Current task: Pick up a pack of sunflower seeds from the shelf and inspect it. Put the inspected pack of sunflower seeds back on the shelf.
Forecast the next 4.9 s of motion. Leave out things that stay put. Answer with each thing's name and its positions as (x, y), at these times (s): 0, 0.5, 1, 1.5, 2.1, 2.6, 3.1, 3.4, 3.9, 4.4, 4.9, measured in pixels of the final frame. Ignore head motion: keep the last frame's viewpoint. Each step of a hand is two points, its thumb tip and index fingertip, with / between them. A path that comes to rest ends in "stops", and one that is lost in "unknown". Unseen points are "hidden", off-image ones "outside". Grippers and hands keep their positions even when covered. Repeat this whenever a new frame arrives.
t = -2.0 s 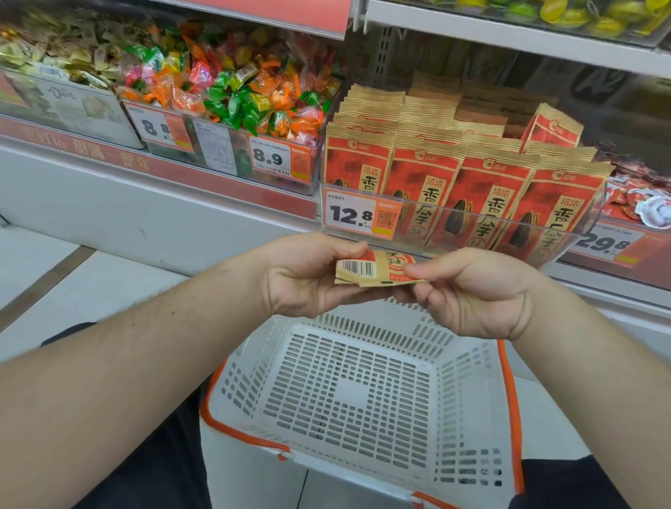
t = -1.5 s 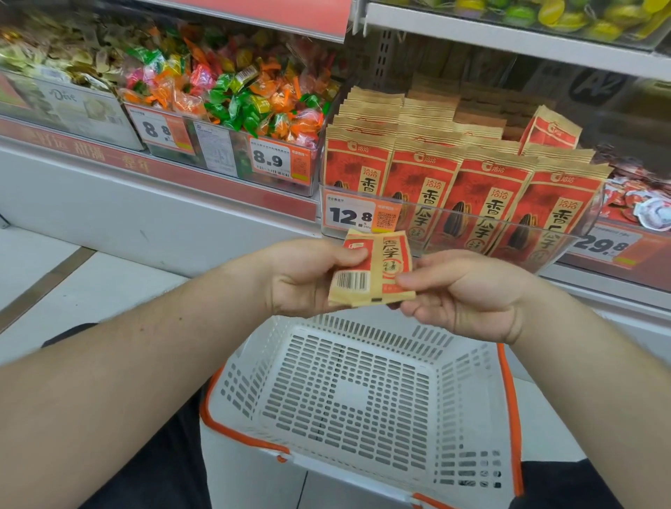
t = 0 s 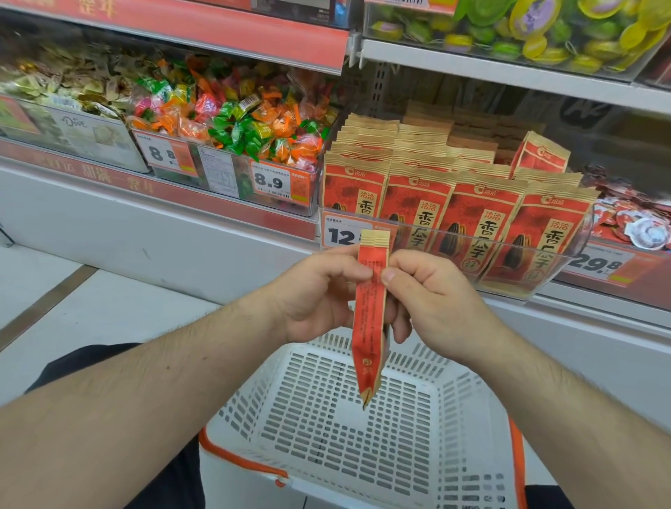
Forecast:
red and tan sunflower seed pack: (370, 315) (367, 285) (360, 284) (358, 291) (395, 259) (412, 226) (478, 146) (468, 106) (391, 128) (376, 126) (374, 127)
left hand: (373, 276)/(392, 278) (359, 243)/(366, 253) (374, 248)/(365, 252) (345, 268)/(374, 251) (372, 258)/(386, 256) (370, 148)/(378, 174) (388, 121)/(375, 95) (385, 135)/(373, 127) (381, 138)/(371, 132) stops
right hand: (383, 269)/(382, 297) (374, 330)/(386, 360) (376, 326)/(399, 353) (353, 300)/(362, 296) (404, 257)/(402, 259) (444, 214)/(417, 220) (484, 138)/(481, 126) (467, 101)/(459, 87) (393, 113)/(393, 95) (382, 99)/(384, 108) (366, 122)/(364, 140)

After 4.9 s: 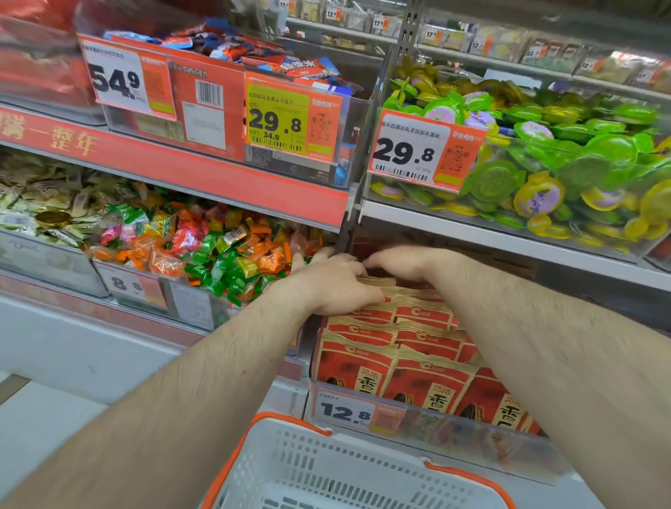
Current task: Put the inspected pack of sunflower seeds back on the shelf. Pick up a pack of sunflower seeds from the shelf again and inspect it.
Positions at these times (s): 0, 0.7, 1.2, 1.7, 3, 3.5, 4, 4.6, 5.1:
red and tan sunflower seed pack: hidden hidden (367, 265) (376, 275) (408, 505) (428, 502) (427, 502) (432, 466) (425, 468)
left hand: (383, 290)/(370, 272) (384, 290)/(367, 278) (385, 290)/(364, 278) (370, 291)/(351, 269) (414, 423)/(421, 422) (431, 473)/(439, 468) (421, 473)/(431, 447) (438, 484)/(427, 440) outside/(421, 441)
right hand: (361, 261)/(359, 275) (384, 268)/(381, 268) (382, 259)/(377, 265) (423, 292)/(402, 270) (447, 420)/(445, 443) (451, 452)/(456, 465) (463, 430)/(464, 447) (454, 463)/(444, 469) outside/(424, 493)

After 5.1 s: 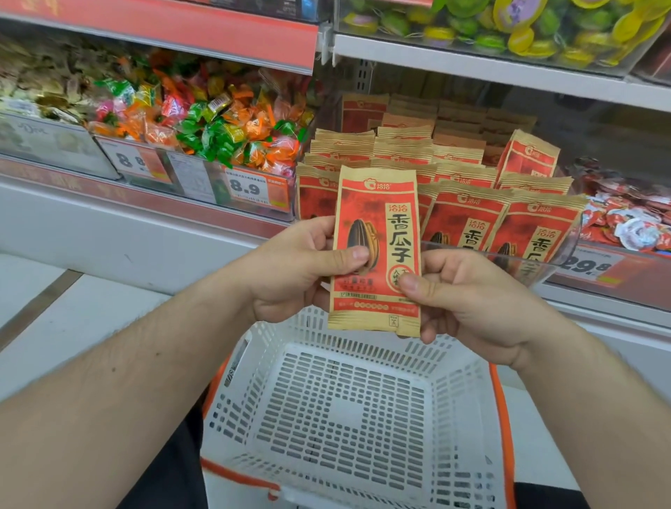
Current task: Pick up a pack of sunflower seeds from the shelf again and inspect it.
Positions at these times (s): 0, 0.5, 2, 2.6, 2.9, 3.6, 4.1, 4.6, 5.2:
red and tan sunflower seed pack: (376, 251) (367, 269) (369, 276) (363, 288) (367, 295) (379, 299) (375, 307) (378, 290) (375, 316)
left hand: (383, 264)/(381, 245) (392, 276)/(380, 249) (362, 250)/(378, 254) (368, 263)/(378, 263) (360, 271)/(395, 270) (356, 228)/(383, 238) (355, 227)/(383, 238) (380, 298)/(396, 265) (357, 299)/(374, 317)
right hand: (400, 281)/(384, 284) (359, 334)/(382, 306) (376, 325)/(402, 348) (360, 346)/(384, 359) (388, 278)/(400, 286) (413, 244)/(400, 274) (407, 252)/(394, 282) (398, 284)/(389, 291) (391, 309)/(367, 325)

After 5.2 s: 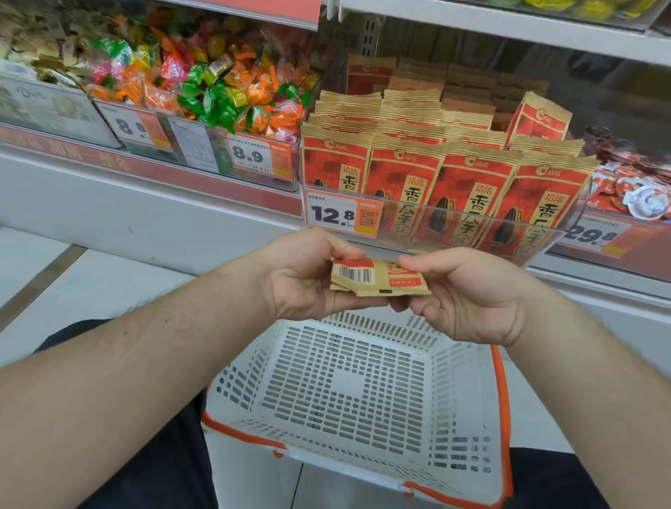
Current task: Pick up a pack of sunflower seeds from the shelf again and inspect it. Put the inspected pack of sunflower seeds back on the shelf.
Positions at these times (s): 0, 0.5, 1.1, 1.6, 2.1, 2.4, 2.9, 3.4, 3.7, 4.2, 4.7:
red and tan sunflower seed pack: (380, 277) (365, 286) (384, 295) (370, 264) (364, 256) (381, 254) (383, 250) (397, 187) (438, 39) (372, 63) (374, 57)
left hand: (362, 262)/(378, 280) (388, 271)/(386, 277) (391, 287)/(406, 289) (385, 257)/(385, 251) (373, 243)/(387, 235) (379, 212)/(414, 239) (361, 208)/(384, 214) (323, 57)/(336, 69) (365, 87)/(374, 93) (355, 112)/(353, 108) (352, 81)/(355, 96)
right hand: (396, 267)/(372, 285) (355, 307)/(364, 264) (409, 232)/(400, 258) (374, 282)/(403, 313) (374, 288)/(384, 309) (381, 260)/(383, 257) (398, 234)/(393, 230) (431, 167)/(424, 167) (467, 32)/(463, 18) (398, 40)/(383, 34) (392, 46)/(375, 62)

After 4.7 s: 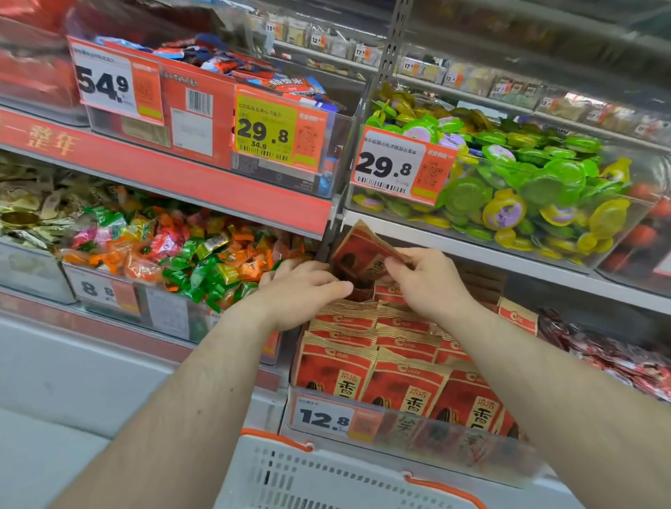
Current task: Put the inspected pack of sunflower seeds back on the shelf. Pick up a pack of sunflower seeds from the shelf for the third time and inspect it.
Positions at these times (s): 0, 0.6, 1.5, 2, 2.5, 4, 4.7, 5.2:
red and tan sunflower seed pack: (367, 255) (353, 274) (350, 264) stops
red and tan sunflower seed pack: hidden hidden hidden (350, 292) (350, 295) (393, 493) (426, 480) (412, 479)
left hand: (350, 280)/(349, 285) (350, 296)/(342, 294) (359, 287)/(335, 305) (345, 307)/(335, 294) (350, 310)/(334, 304) (391, 394)/(404, 397) (409, 459)/(413, 450) (396, 413)/(406, 405)
right hand: (387, 255)/(372, 267) (366, 267)/(366, 268) (351, 265)/(360, 253) (358, 272)/(366, 262) (351, 254)/(365, 286) (422, 398)/(426, 396) (445, 452)/(447, 456) (428, 454)/(426, 478)

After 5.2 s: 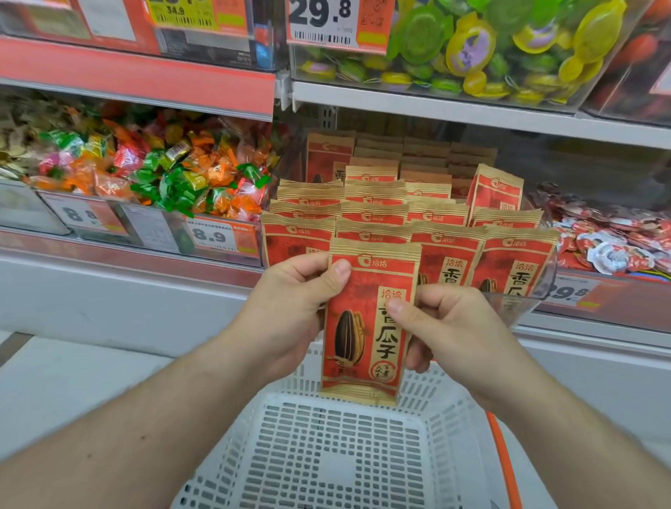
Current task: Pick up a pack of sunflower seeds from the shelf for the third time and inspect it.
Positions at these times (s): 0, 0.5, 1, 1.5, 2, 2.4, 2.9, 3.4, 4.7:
red and tan sunflower seed pack: (368, 321) (365, 291) (368, 284) (360, 317) (371, 357) (370, 361) (351, 325) (347, 341) (387, 305)
left hand: (349, 267)/(365, 266) (344, 275)/(352, 261) (351, 291)/(358, 265) (386, 322)/(376, 297) (381, 328)/(394, 319) (378, 323)/(394, 330) (349, 293)/(362, 291) (351, 326)/(367, 295) (346, 334)/(373, 296)
right hand: (383, 301)/(379, 317) (383, 327)/(368, 317) (381, 369)/(368, 301) (365, 327)/(371, 325) (377, 306)/(382, 331) (375, 302)/(381, 332) (363, 377)/(390, 396) (352, 368)/(377, 378) (426, 258)/(407, 285)

